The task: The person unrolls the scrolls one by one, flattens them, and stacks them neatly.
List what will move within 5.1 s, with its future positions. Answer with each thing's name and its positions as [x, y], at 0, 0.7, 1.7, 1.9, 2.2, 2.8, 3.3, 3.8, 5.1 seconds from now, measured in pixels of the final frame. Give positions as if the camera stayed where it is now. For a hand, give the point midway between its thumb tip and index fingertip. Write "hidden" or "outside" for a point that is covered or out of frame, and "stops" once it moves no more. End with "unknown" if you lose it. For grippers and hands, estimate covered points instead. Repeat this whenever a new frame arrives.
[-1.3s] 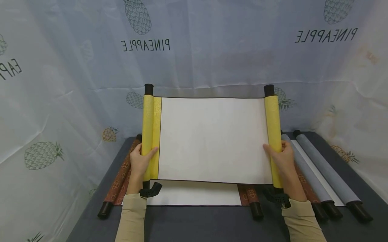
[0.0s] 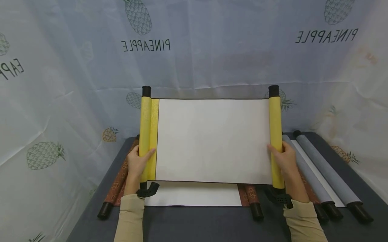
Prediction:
yellow scroll: [212, 141] [210, 143] [209, 143] [209, 142] [208, 142] [207, 143] [205, 143] [204, 144] [198, 163]
left hand: [148, 147] [145, 147] [141, 148] [140, 149] [140, 148] [138, 149] [137, 149] [131, 145] [128, 161]
right hand: [275, 144] [274, 144] [273, 144] [274, 144] [275, 142] [278, 140] [274, 145] [275, 142] [268, 157]

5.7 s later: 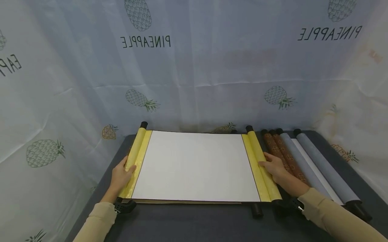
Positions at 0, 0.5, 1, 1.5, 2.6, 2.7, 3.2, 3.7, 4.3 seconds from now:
left hand: [127, 163] [129, 166] [131, 167] [132, 168] [133, 167] [133, 166] [156, 163] [201, 171] [279, 181]
right hand: [265, 159] [264, 161] [264, 161] [262, 162] [264, 163] [266, 163] [286, 158] [300, 163] [299, 165]

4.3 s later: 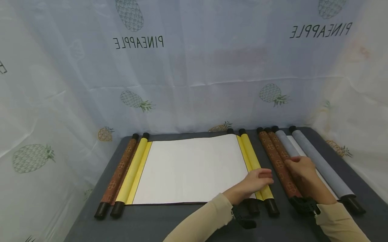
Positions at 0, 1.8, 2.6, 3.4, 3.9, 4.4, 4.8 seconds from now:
brown patterned scroll: [282, 164] [276, 159] [269, 137] [241, 128] [226, 121] [219, 123] [217, 125]
left hand: [275, 178] [283, 175] [269, 161] [235, 154] [218, 151] [222, 149] [217, 148]
right hand: [294, 162] [287, 167] [278, 149] [248, 141] [234, 137] [229, 140] [226, 140]

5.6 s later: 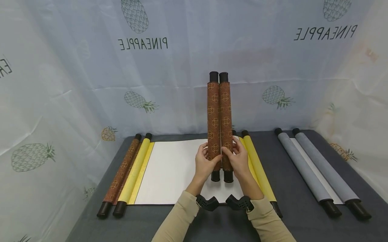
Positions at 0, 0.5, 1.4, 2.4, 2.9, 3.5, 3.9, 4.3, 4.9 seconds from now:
left hand: [217, 149] [215, 148] [213, 147] [213, 149] [212, 148] [207, 145] [207, 147] [210, 147] [206, 146]
right hand: [228, 142] [229, 142] [232, 141] [233, 143] [232, 141] [233, 142] [235, 142] [234, 141] [237, 144]

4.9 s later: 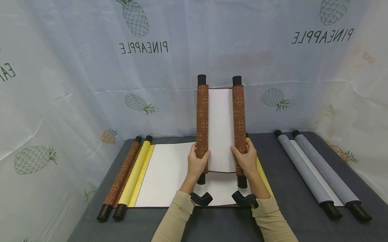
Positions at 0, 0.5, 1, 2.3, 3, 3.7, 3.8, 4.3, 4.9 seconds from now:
brown patterned scroll: [221, 130] [220, 129] [219, 129] [220, 130] [218, 135] [217, 137] stops
left hand: [206, 148] [206, 147] [199, 144] [199, 146] [198, 149] [194, 148] [194, 148] [194, 148] [189, 147]
right hand: [237, 145] [239, 143] [239, 144] [243, 143] [242, 145] [243, 147] [243, 147] [241, 147] [245, 147]

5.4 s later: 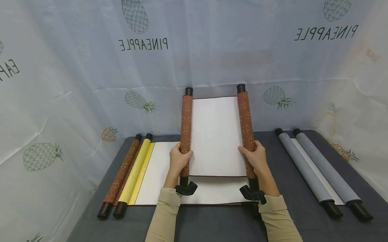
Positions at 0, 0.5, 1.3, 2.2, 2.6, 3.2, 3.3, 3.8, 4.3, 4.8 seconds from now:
left hand: [188, 148] [184, 143] [182, 142] [181, 144] [179, 143] [180, 144] [179, 144] [177, 143] [175, 141] [173, 140]
right hand: [246, 145] [246, 144] [250, 145] [248, 144] [249, 145] [253, 144] [254, 144] [259, 144] [262, 142] [263, 141]

